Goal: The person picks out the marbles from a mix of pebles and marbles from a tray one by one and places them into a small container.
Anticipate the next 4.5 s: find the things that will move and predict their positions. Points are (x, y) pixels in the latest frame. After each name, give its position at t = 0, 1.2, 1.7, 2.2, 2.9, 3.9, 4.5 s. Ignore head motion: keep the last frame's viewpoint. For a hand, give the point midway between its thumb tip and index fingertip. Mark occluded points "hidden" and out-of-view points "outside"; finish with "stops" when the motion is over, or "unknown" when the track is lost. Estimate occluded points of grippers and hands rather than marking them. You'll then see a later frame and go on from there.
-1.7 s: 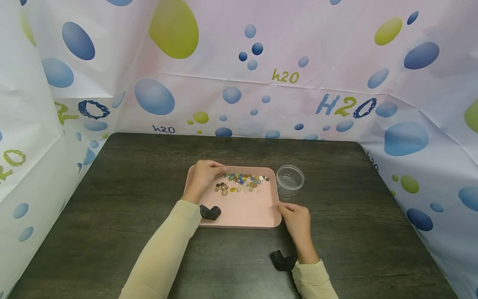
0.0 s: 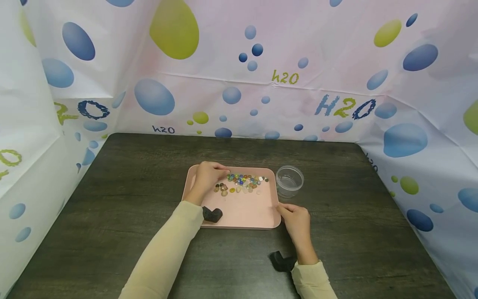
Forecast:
dark green glass marble: (229, 173) (276, 171) (284, 174) (285, 175) hidden hidden hidden
left hand: (229, 170) (277, 170) (285, 174) (286, 175) (288, 175) (275, 171) (250, 168)

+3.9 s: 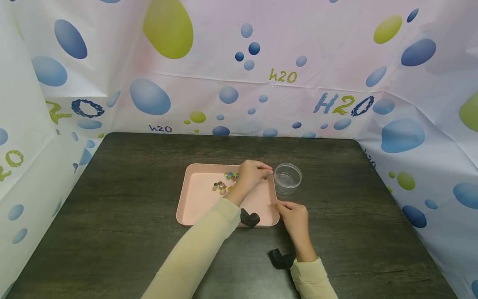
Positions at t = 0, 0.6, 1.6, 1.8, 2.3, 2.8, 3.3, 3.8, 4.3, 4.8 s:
teal glass marble: (228, 176) (228, 176) (228, 176) (229, 177) (229, 177) (231, 174) (252, 170) (273, 172) (281, 170) (285, 171)
left hand: (273, 170) (248, 167) (229, 174) (230, 176) (231, 179) (233, 173) (252, 170) (273, 171) (283, 169) (286, 169)

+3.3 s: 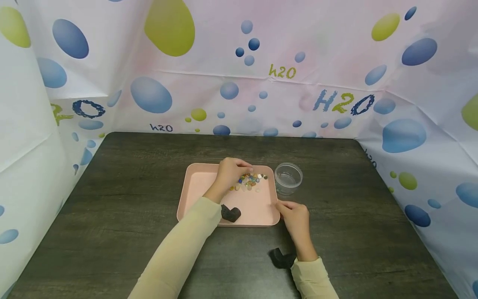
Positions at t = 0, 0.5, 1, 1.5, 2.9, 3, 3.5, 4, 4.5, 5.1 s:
teal glass marble: (252, 169) (273, 171) (282, 168) (285, 170) hidden hidden hidden hidden hidden hidden
left hand: (253, 169) (273, 170) (284, 168) (287, 168) (262, 161) (259, 161) (242, 163) (231, 166) (227, 170) (229, 173)

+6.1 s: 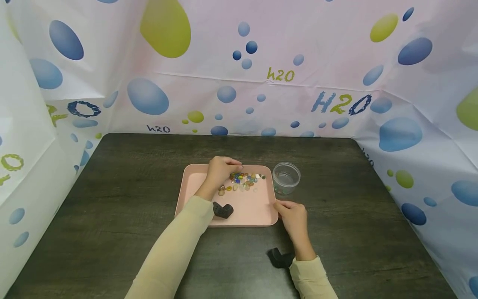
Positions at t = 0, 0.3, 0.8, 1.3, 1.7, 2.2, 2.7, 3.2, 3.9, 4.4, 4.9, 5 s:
green glass marble: (241, 166) (256, 165) (272, 167) (281, 170) (281, 171) hidden hidden hidden hidden hidden hidden hidden
left hand: (242, 166) (256, 164) (273, 166) (282, 169) (282, 170) (280, 170) (278, 170) (260, 168) (235, 168) (230, 171) stops

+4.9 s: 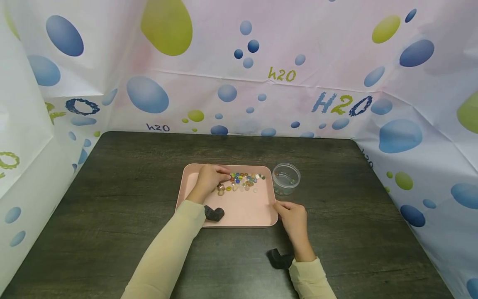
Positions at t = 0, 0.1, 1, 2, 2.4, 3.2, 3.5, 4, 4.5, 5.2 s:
light blue glass marble: (230, 175) (230, 175) (232, 174) (260, 171) (275, 171) (285, 174) hidden hidden hidden hidden
left hand: (231, 174) (231, 175) (233, 172) (261, 170) (275, 170) (285, 172) (282, 172) (265, 169) (249, 169) (240, 174)

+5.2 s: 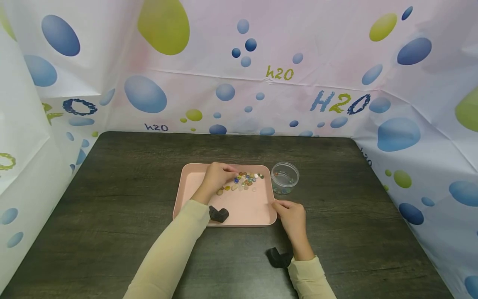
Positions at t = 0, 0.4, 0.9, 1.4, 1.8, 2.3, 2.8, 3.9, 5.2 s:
deep blue glass marble: (236, 180) (236, 180) (237, 180) (238, 181) (241, 176) (258, 170) (273, 172) hidden hidden
left hand: (238, 173) (238, 179) (239, 182) (239, 181) (242, 175) (259, 171) (274, 171) (279, 169) (243, 167)

